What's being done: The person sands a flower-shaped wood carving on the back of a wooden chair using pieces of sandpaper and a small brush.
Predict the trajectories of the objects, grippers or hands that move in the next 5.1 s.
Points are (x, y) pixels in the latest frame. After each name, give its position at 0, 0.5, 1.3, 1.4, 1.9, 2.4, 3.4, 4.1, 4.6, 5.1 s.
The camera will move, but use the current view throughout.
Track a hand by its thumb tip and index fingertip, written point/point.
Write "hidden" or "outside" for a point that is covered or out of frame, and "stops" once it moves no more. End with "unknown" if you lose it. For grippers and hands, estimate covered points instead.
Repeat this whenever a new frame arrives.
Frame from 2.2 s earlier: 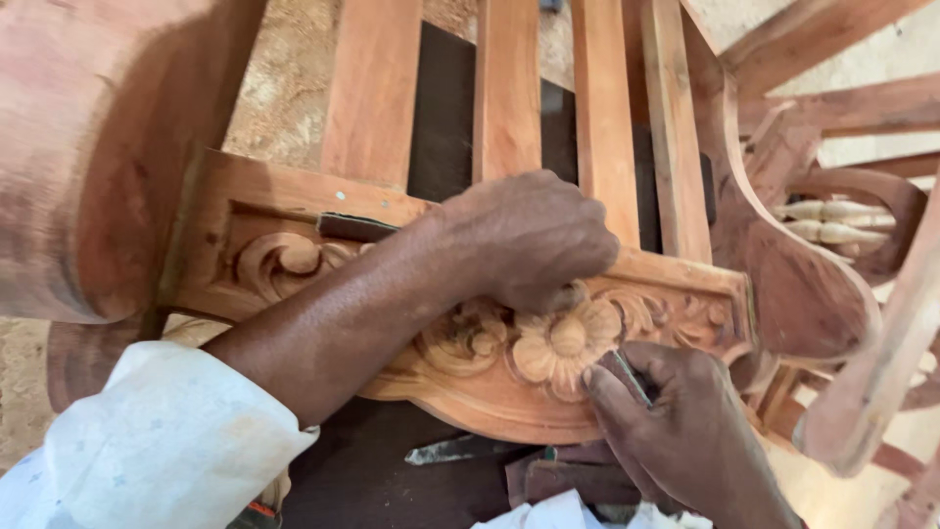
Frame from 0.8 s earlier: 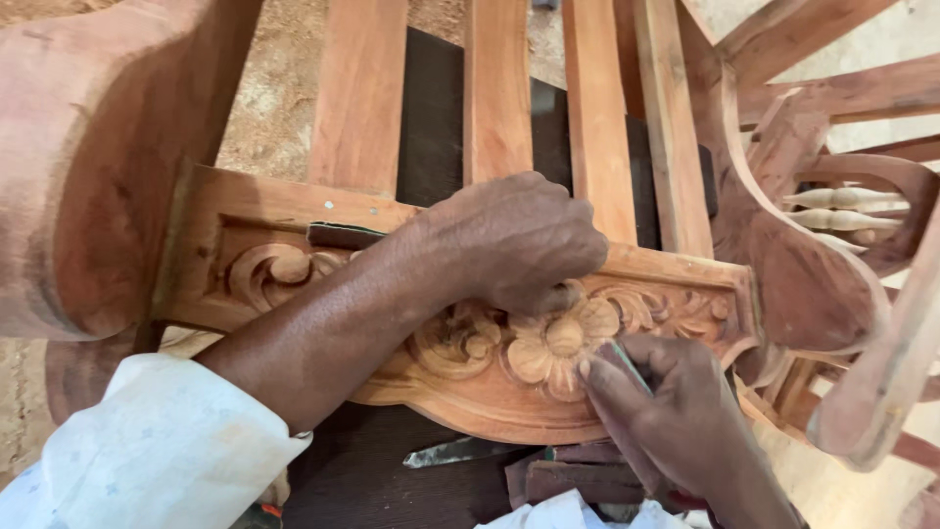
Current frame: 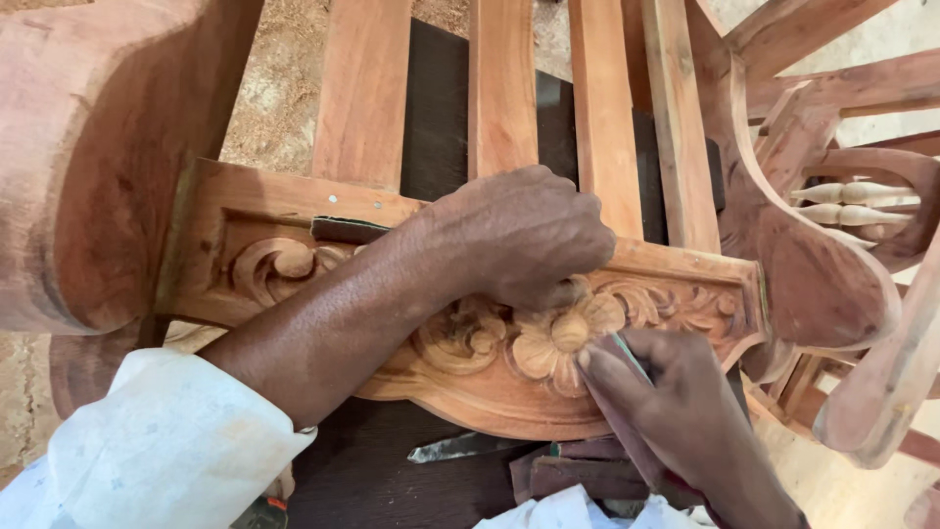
folded maroon sandpaper piece: (621, 356) (654, 383) (625, 359) (619, 351) (619, 356) (622, 369) (619, 358) (616, 359) (625, 368) (623, 365)
left hand: (551, 283)/(542, 263) (553, 279)/(535, 257) (543, 364)/(531, 264) (544, 367)/(534, 264) (539, 401)/(537, 263) (536, 403)/(540, 260) (519, 395)/(526, 263) (530, 400)/(546, 264) (524, 393)/(535, 258) (521, 398)/(530, 268)
right hand: (589, 356)/(600, 391) (643, 350)/(631, 377) (593, 354)/(621, 369) (590, 348)/(618, 365) (595, 353)/(613, 378) (591, 356)/(609, 380) (593, 349)/(617, 368) (590, 353)/(605, 379) (593, 353)/(600, 362) (593, 354)/(613, 365)

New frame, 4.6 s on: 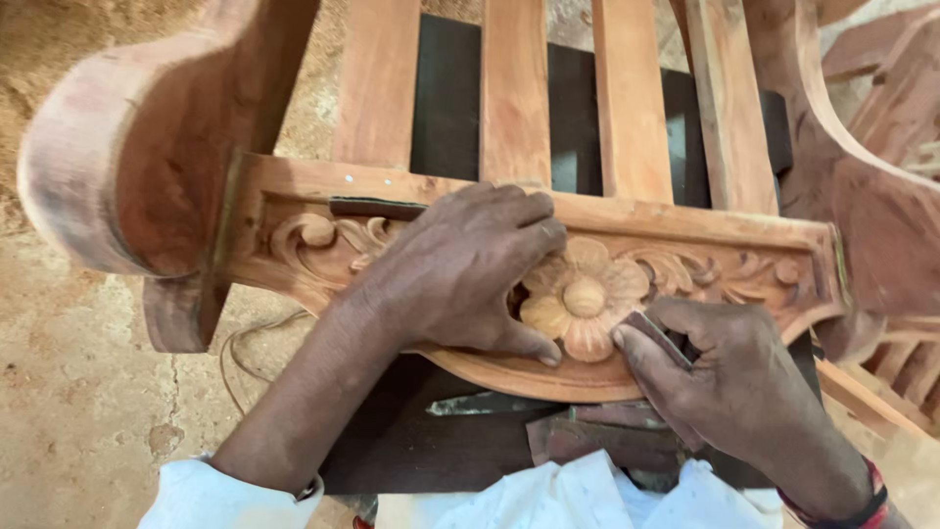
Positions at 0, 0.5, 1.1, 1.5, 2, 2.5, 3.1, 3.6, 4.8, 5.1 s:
folded maroon sandpaper piece: (655, 341) (653, 338) (656, 346) (644, 335) (650, 347) (643, 344) (638, 343) (645, 242) (515, 315) (520, 317)
left hand: (544, 365)/(552, 233) (541, 370)/(549, 243) (545, 374)/(552, 244) (549, 376)/(559, 241) (544, 368)/(551, 238) (541, 373)/(544, 246) (539, 377)/(539, 256) (623, 272)/(576, 232) (534, 314)/(507, 319) (540, 316)/(517, 316)
right hand: (618, 326)/(631, 336) (617, 327)/(645, 339) (621, 333)/(637, 347) (621, 333)/(632, 344) (614, 330)/(640, 346) (610, 333)/(636, 346) (607, 335)/(626, 347) (665, 213)/(655, 225) (636, 200)/(624, 185) (634, 199)/(620, 183)

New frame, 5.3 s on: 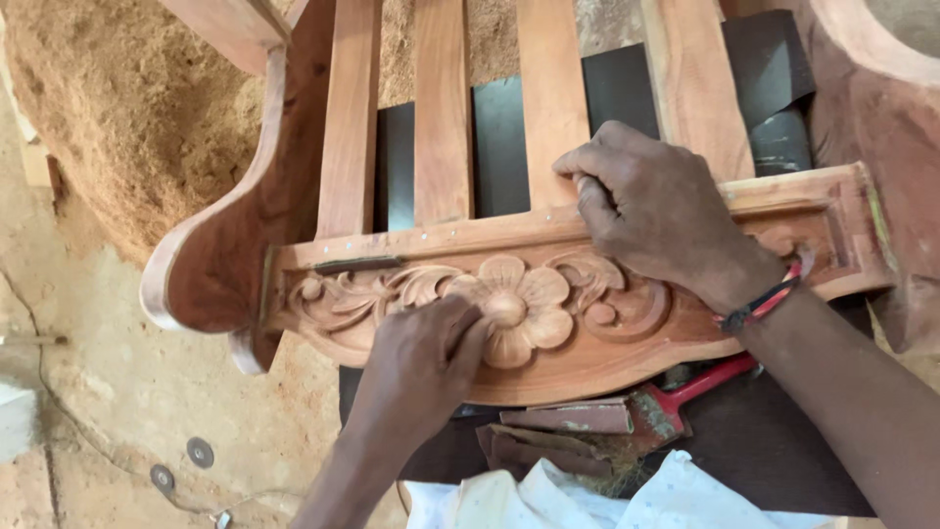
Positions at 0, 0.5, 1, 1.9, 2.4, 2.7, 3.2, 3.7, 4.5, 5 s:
folded maroon sandpaper piece: (464, 332) (446, 346) (448, 346) (449, 342) (450, 341) (450, 342) (453, 333) (459, 319) (456, 334) (451, 345)

